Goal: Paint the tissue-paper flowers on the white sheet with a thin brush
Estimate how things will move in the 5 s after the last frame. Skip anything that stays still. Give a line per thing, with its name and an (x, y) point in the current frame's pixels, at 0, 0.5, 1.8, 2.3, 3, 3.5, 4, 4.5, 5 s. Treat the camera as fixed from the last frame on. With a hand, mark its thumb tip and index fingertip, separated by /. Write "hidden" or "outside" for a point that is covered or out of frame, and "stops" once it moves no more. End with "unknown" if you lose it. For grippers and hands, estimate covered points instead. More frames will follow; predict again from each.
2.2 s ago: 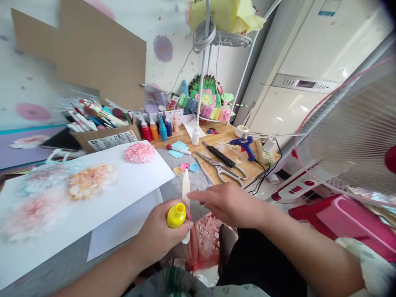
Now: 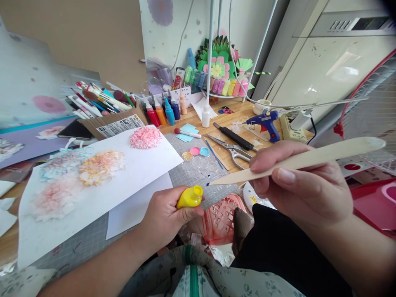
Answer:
yellow paint bottle: (190, 197) (188, 189) (193, 181) stops
pointed wooden craft stick: (297, 163) (280, 152) (243, 191) (241, 190) (240, 193) (237, 190) stops
left hand: (204, 207)/(201, 200) (203, 195)/(196, 195) (208, 182)/(198, 190) stops
right hand: (277, 173)/(259, 170) (259, 158)/(258, 152) (243, 194)/(231, 188) (239, 194)/(228, 189) (237, 198)/(227, 191) (237, 194)/(223, 188) stops

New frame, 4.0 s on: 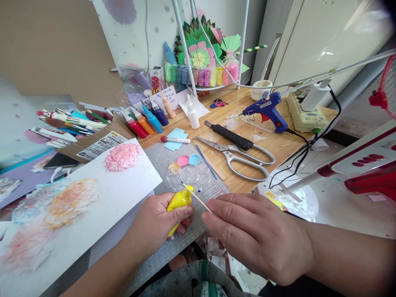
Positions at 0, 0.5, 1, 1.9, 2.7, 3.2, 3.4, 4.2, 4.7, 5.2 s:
yellow paint bottle: (179, 203) (180, 202) (180, 203) (175, 203) (177, 203) (177, 202) (178, 202) (149, 243) (139, 242) (150, 240)
pointed wooden craft stick: (223, 225) (223, 225) (224, 225) (230, 214) (229, 216) (232, 215) (244, 221) (201, 233) (190, 223) (194, 211)
left hand: (195, 205)/(187, 216) (194, 206)/(188, 215) (195, 205)/(187, 214) (191, 205)/(183, 214) (191, 206)/(188, 195) (190, 205)/(185, 206) (189, 206)/(186, 204) (146, 252)/(187, 215) (132, 245)/(176, 204) (144, 248)/(187, 208)
right hand: (222, 240)/(206, 220) (221, 238)/(203, 216) (223, 239)/(205, 218) (227, 219)/(208, 209) (223, 219)/(206, 214) (228, 221)/(211, 211) (238, 222)/(219, 216) (196, 230)/(182, 217) (180, 235)/(174, 211) (184, 227)/(181, 201)

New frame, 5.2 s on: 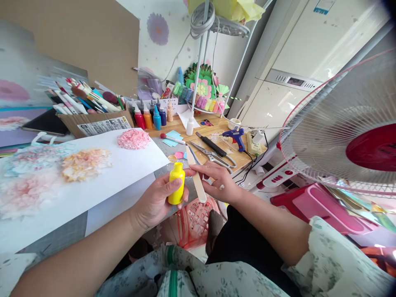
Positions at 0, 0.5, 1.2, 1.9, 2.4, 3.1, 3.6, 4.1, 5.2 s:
yellow paint bottle: (176, 184) (181, 187) (193, 192) (197, 198) (197, 198) (192, 200) (174, 113) (170, 119) (170, 119)
pointed wooden craft stick: (197, 177) (195, 175) (195, 175) (195, 175) (195, 175) (195, 175) (195, 175) (195, 175) (199, 162)
translucent nozzle cap: hidden hidden (202, 179) (205, 188) (204, 189) (201, 191) (175, 102) (170, 109) (170, 109)
left hand: (184, 179)/(194, 175) (193, 185)/(196, 178) (205, 207)/(204, 187) (206, 213)/(207, 194) (209, 221)/(207, 194) (208, 217)/(208, 199) (186, 186)/(194, 174) (181, 184)/(186, 172) (193, 175)/(202, 170)
right hand: (194, 182)/(191, 171) (228, 147)/(229, 143) (206, 184)/(198, 178) (198, 193)/(203, 192) unknown

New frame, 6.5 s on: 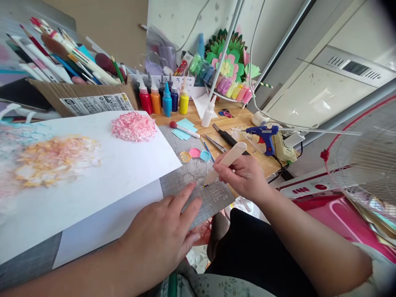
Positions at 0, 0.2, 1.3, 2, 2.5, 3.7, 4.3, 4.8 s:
left hand: (187, 226)/(198, 202) (191, 226)/(200, 196) (198, 219)/(199, 190) (195, 221)/(198, 191) stops

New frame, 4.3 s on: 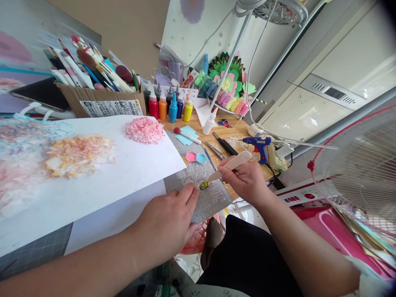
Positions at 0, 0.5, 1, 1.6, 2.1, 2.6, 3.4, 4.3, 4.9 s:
pointed wooden craft stick: (230, 167) (224, 169) (224, 170) (242, 201) (241, 175) (242, 174) (227, 176) stops
right hand: (220, 169)/(221, 179) (215, 172)/(216, 180) (215, 173)/(215, 179) (239, 205)/(225, 197) (235, 172)/(229, 173) (233, 171)/(232, 174) (219, 176)/(218, 177) (221, 176)/(218, 177) (217, 178)/(218, 180)

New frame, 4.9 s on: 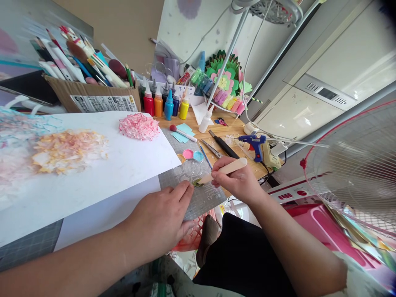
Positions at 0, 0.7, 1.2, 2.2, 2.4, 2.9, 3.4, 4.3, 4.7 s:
pointed wooden craft stick: (223, 172) (222, 172) (218, 168) (222, 170) (222, 170) (229, 179) (233, 192) (228, 164) (220, 164)
right hand: (211, 174)/(213, 176) (206, 169)/(213, 174) (204, 167)/(211, 173) (204, 166)/(211, 173) (205, 166)/(211, 171) (220, 181)/(214, 180) (226, 198)/(218, 196) (222, 162)/(218, 161) (216, 161)/(214, 163)

